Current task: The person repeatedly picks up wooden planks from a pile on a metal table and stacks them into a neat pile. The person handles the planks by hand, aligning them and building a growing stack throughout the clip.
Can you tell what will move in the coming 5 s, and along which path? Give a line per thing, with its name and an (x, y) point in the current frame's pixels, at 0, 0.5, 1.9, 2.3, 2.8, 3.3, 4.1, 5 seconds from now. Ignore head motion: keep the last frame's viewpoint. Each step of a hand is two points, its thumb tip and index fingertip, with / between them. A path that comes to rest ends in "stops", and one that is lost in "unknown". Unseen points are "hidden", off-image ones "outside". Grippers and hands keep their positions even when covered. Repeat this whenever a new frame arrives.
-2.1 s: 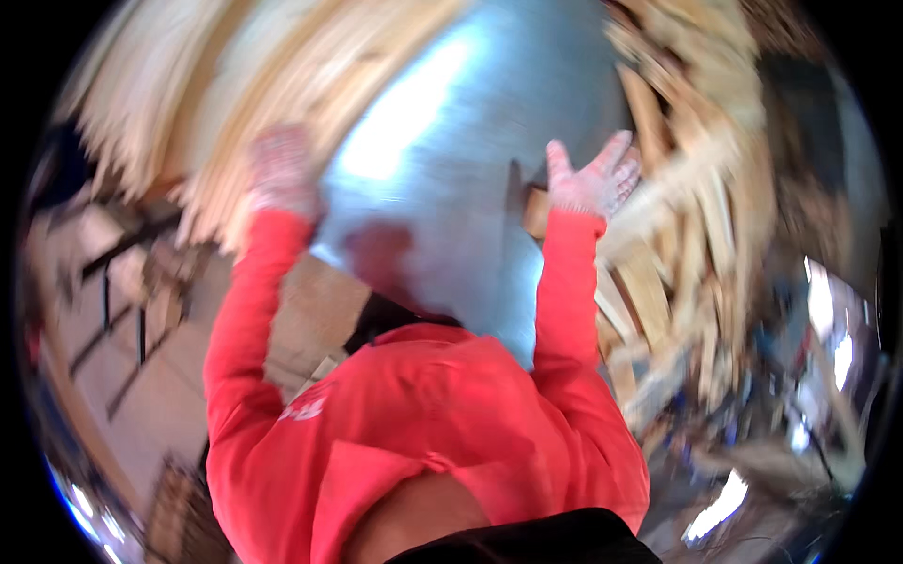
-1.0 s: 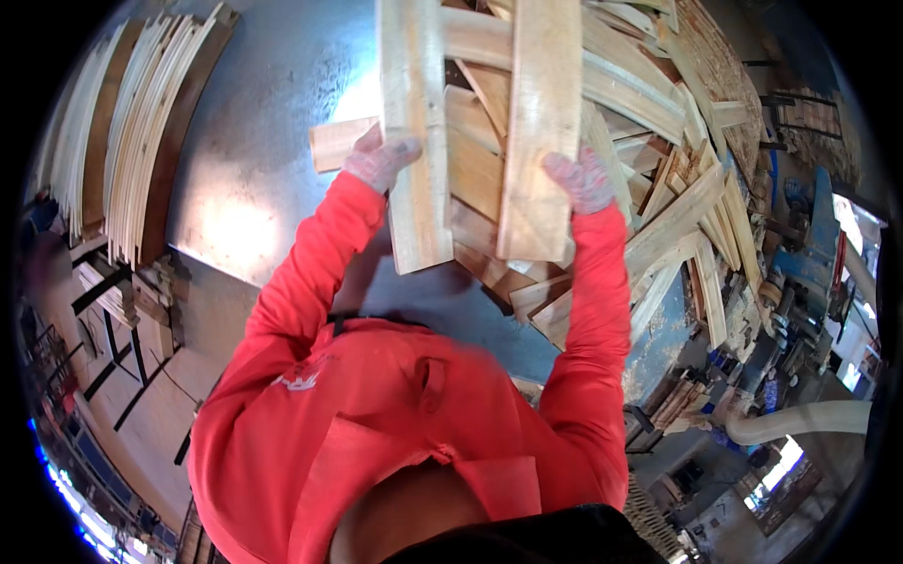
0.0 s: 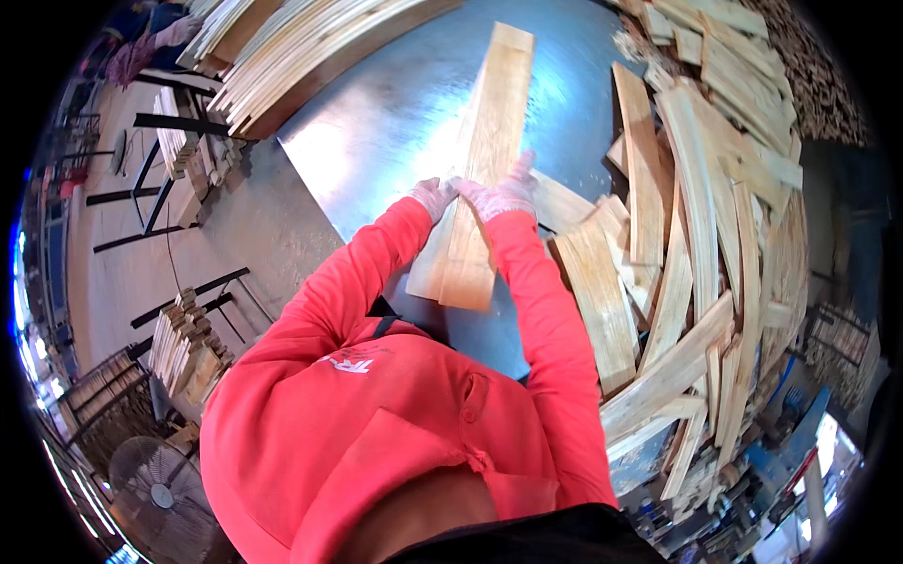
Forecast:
pale pinkish wooden plank: (446, 197) (470, 206) (470, 206) (470, 206) (470, 206) (470, 206) hidden (423, 132)
tan wooden plank: (490, 162) (475, 15) hidden hidden hidden hidden hidden hidden
wide pale wooden plank: (691, 183) hidden (539, 73) (517, 193) (514, 207) (514, 207) hidden hidden
golden wooden plank: hidden hidden (712, 156) (625, 239) (561, 200) hidden hidden hidden
yellowish wooden plank: hidden hidden hidden hidden hidden (611, 471) (529, 470) hidden
left hand: (459, 185)/(449, 186) (377, 53)/(373, 41) (567, 108)/(554, 105) (556, 153)/(539, 128) (568, 191)/(568, 182) (594, 356)/(607, 343) (593, 288)/(593, 259) (392, 224)/(380, 188)
right hand: (471, 192)/(537, 163) (585, 85)/(617, 40) (684, 235)/(726, 235) (643, 241)/(646, 236) (666, 289)/(708, 267) (546, 545)/(568, 555) (524, 482)/(513, 477) (397, 232)/(433, 201)

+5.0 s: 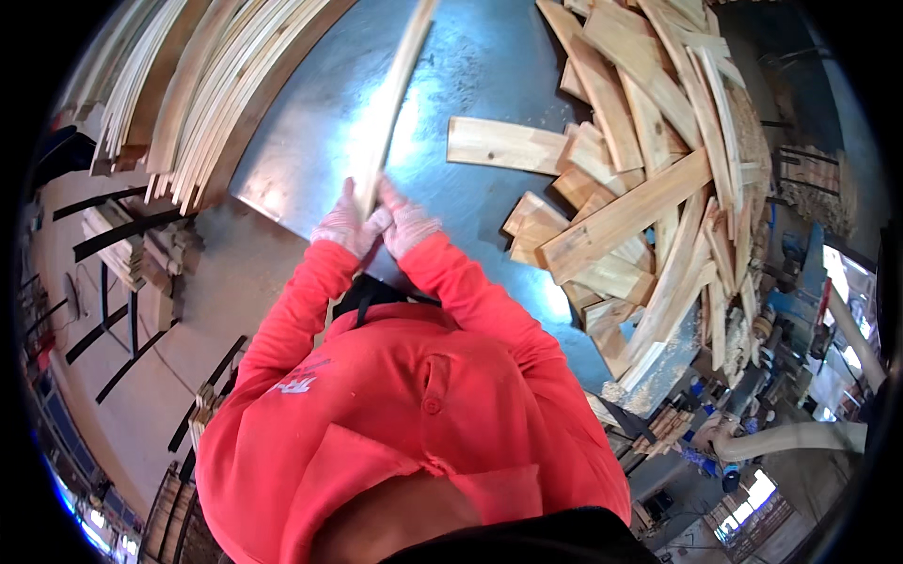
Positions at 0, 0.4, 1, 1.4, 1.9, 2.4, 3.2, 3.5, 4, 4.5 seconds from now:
pale pinkish wooden plank: (391, 106) (401, 91) (428, 107) (416, 98) (355, 81) (360, 89) (357, 95) (363, 86) (374, 97) (470, 17)
pale plank with dark knots: (505, 145) (505, 145) (505, 145) (505, 145) (505, 145) (505, 145) (505, 145) (505, 145) (478, 141) (426, 3)
long tan wooden plank: (190, 99) (190, 99) (190, 99) (181, 38) (200, 32) (171, 38) (144, 79) hidden hidden hidden
left hand: (382, 208)/(351, 180) (378, 198)/(365, 175) (421, 203)/(409, 170) (177, 77)/(139, 65) (186, 98)/(167, 52) (154, 91)/(141, 57) (134, 82)/(110, 64) (243, 76)/(251, 53) (366, 159)/(359, 154) (451, 129)/(449, 114)
right hand: (390, 213)/(412, 171) (572, 125)/(618, 108) (410, 140)/(430, 128) (411, 130)/(437, 126) (331, 151)/(393, 103) (476, 35)/(474, 6) (357, 81)/(415, 49) (350, 100)/(403, 86) (508, 166)/(516, 109) (444, 16)/outside

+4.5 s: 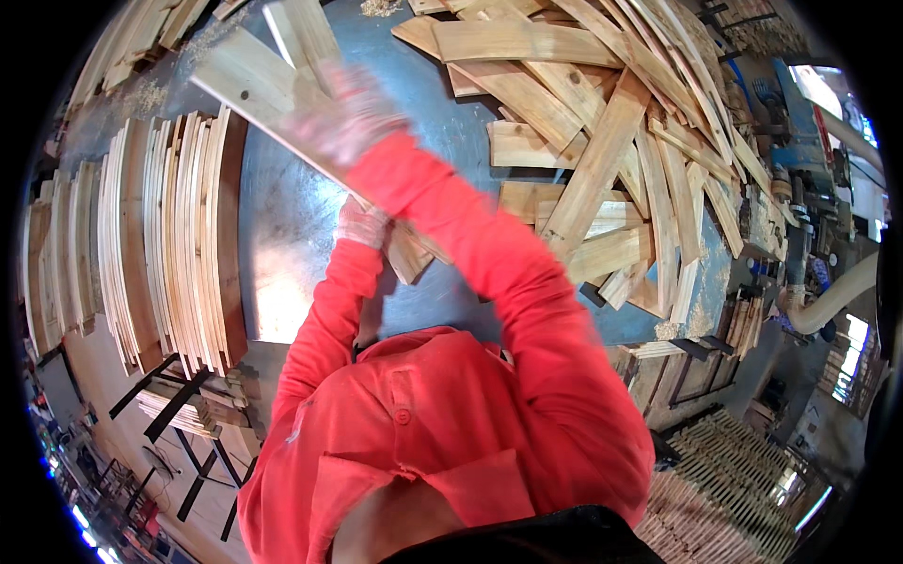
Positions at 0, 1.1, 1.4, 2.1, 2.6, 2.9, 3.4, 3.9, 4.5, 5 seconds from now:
pale pinkish wooden plank: (332, 99) (322, 185) (322, 207) (331, 174) (328, 211) (322, 209) (315, 207) hidden hidden (354, 174)
pale plank with dark knots: (289, 113) (355, 159) (367, 169) (367, 169) hidden hidden hidden hidden hidden hidden
honey-colored wooden plank: hidden (323, 125) (153, 86) hidden hidden hidden hidden hidden hidden hidden
light knotty wooden plank: hidden hidden hidden (468, 3) (510, 72) (329, 212) (351, 187) stops
orange-tinted wooden plank: (522, 42) (522, 42) (522, 42) (522, 42) (522, 42) (522, 42) (456, 162) (300, 229) (290, 207) (379, 181)
whitish wooden plank: hidden hidden hidden hidden hidden hidden (412, 25) (412, 25) (418, 86) (401, 170)
left hand: (385, 200)/(376, 186) (356, 238)/(374, 234) (178, 127)/(184, 131) (377, 291)/(319, 253) (326, 241)/(347, 215) (295, 228)/(344, 202) (307, 242)/(306, 232) (318, 266)/(327, 246) (309, 276)/(314, 244) (358, 229)/(361, 221)
right hand: (305, 126)/(353, 60) (371, 162)/(364, 137) (414, 168)/(418, 145) (551, 31)/outside (518, 68)/(515, 68) (423, 118)/(442, 114) (452, 231)/(455, 220) (341, 160)/(335, 130) (445, 144)/(407, 146) (409, 274)/(398, 259)

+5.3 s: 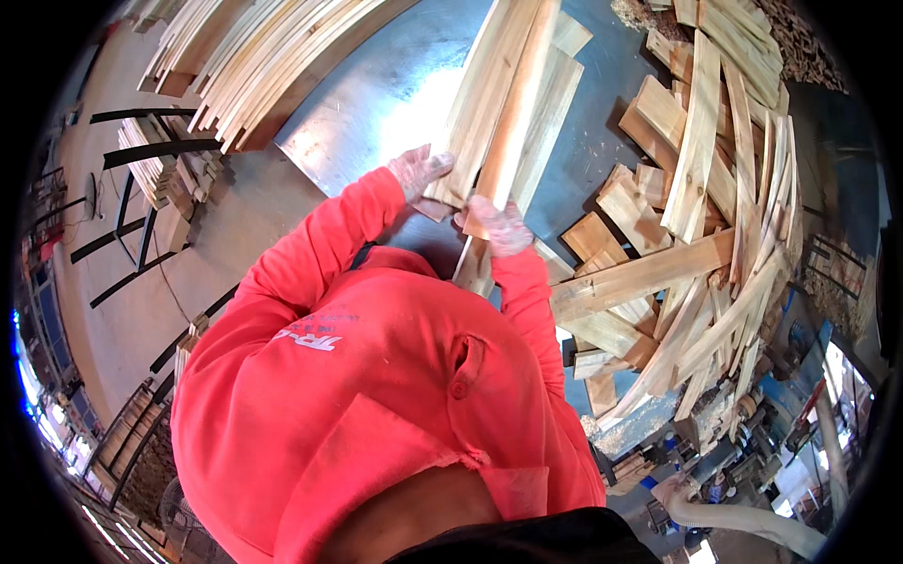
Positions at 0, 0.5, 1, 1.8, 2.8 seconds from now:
pale pinkish wooden plank: (480, 99) (452, 85) (443, 69) (438, 60) (456, 64)
orange-tinted wooden plank: (515, 113) (530, 81) outside hidden hidden
whitish wooden plank: (546, 137) (546, 137) (546, 137) (534, 120) hidden
left hand: (453, 154)/(460, 152) (396, 174)/(383, 155) outside (406, 139)/(394, 85) (419, 177)/(405, 102)
right hand: (481, 203)/(480, 185) (454, 202)/(481, 171) (410, 140)/(468, 106) (475, 199)/(534, 188) (659, 168)/(712, 181)

